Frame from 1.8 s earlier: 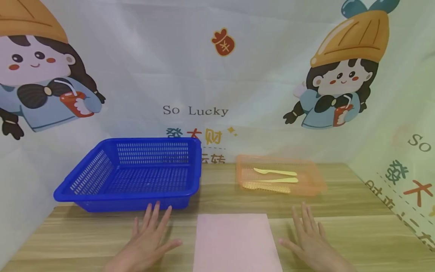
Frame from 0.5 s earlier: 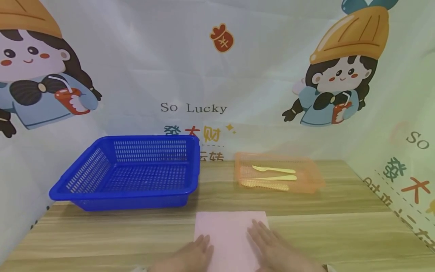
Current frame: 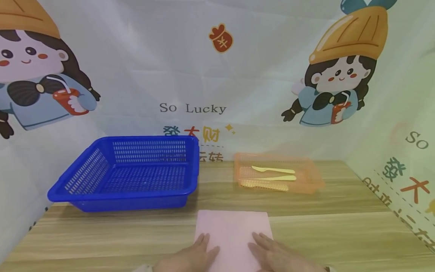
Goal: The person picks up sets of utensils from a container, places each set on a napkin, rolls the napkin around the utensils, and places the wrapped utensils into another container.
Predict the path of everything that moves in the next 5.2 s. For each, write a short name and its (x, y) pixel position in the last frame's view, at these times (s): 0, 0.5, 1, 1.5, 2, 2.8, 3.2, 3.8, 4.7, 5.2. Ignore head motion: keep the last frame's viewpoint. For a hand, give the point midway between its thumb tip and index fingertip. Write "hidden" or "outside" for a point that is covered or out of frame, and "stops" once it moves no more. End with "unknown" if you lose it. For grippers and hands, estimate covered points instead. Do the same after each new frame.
left hand: (213, 254) (210, 244) (210, 244) (208, 240) (213, 242) (216, 244) (215, 243) (225, 214) (246, 168) (252, 173)
right hand: (243, 249) (243, 251) (245, 248) (247, 248) (246, 238) (252, 240) (251, 238) (251, 215) (264, 170) (262, 177)

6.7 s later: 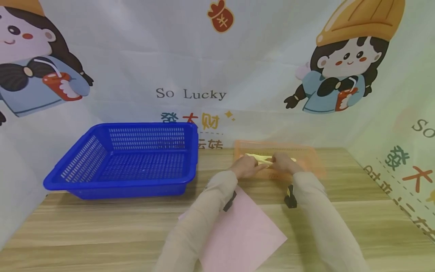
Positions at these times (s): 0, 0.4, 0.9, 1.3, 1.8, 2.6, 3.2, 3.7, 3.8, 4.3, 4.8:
yellow plastic spoon: (262, 159) (268, 154) (266, 146) (255, 152) (234, 176) (227, 201) (226, 203) (228, 206) stops
left hand: (252, 168) (246, 157) (252, 153) (249, 154) (232, 178) (223, 194) (220, 198) (223, 200) (222, 200) stops
right hand: (263, 163) (266, 160) (258, 151) (247, 154) (229, 178) (223, 206) (225, 214) (229, 217) (229, 218) stops

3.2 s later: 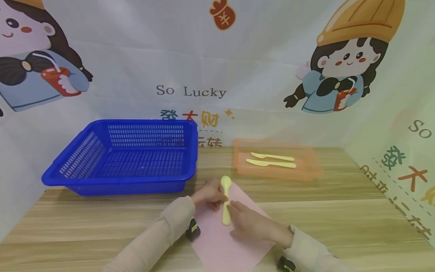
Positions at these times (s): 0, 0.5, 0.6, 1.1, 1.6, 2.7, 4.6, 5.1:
left hand: (219, 196) (222, 198) (221, 197) (219, 198) (219, 199) (238, 160) (252, 163) (252, 162)
right hand: (224, 212) (228, 215) (228, 216) (228, 218) (225, 217) (243, 170) (268, 164) (267, 164)

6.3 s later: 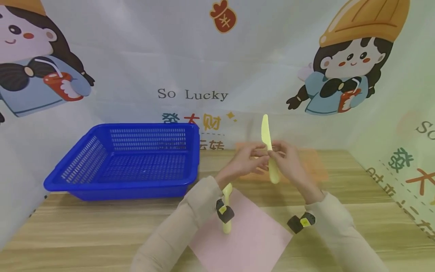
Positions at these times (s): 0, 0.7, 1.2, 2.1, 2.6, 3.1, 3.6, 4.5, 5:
yellow plastic knife: (269, 150) (249, 182) (242, 196) (241, 206) (238, 207) stops
left hand: (259, 150) (246, 186) (236, 197) (226, 206) (223, 209) (223, 209) (225, 210) (228, 208) (226, 206)
right hand: (259, 148) (240, 179) (234, 192) (234, 200) (232, 198) (230, 194) (230, 198) (229, 204) (230, 203)

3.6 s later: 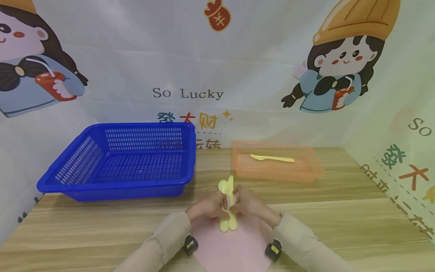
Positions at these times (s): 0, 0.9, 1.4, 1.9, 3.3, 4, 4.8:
yellow plastic fork: (272, 158) (272, 158) (272, 158) (272, 158) (272, 158) (266, 159) (263, 157)
left hand: (221, 208) (224, 207) (222, 205) (236, 178) (250, 160) (253, 165) (256, 163)
right hand: (226, 197) (225, 203) (226, 202) (237, 183) (264, 156) (263, 161) (255, 160)

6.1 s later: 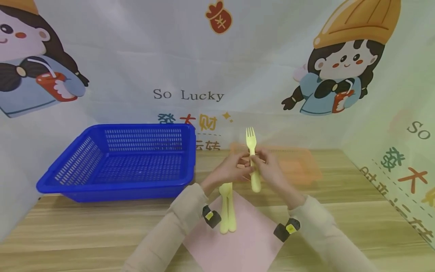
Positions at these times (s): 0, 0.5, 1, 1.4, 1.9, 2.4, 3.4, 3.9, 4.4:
yellow plastic fork: (253, 159) (246, 171) (240, 191) (240, 205) (242, 207) (240, 207) stops
left hand: (246, 160) (241, 177) (232, 199) (231, 208) (235, 214) (231, 214) (225, 212) stops
right hand: (243, 153) (238, 164) (233, 183) (233, 197) (232, 198) (231, 198) (230, 195) (231, 198) (231, 200)

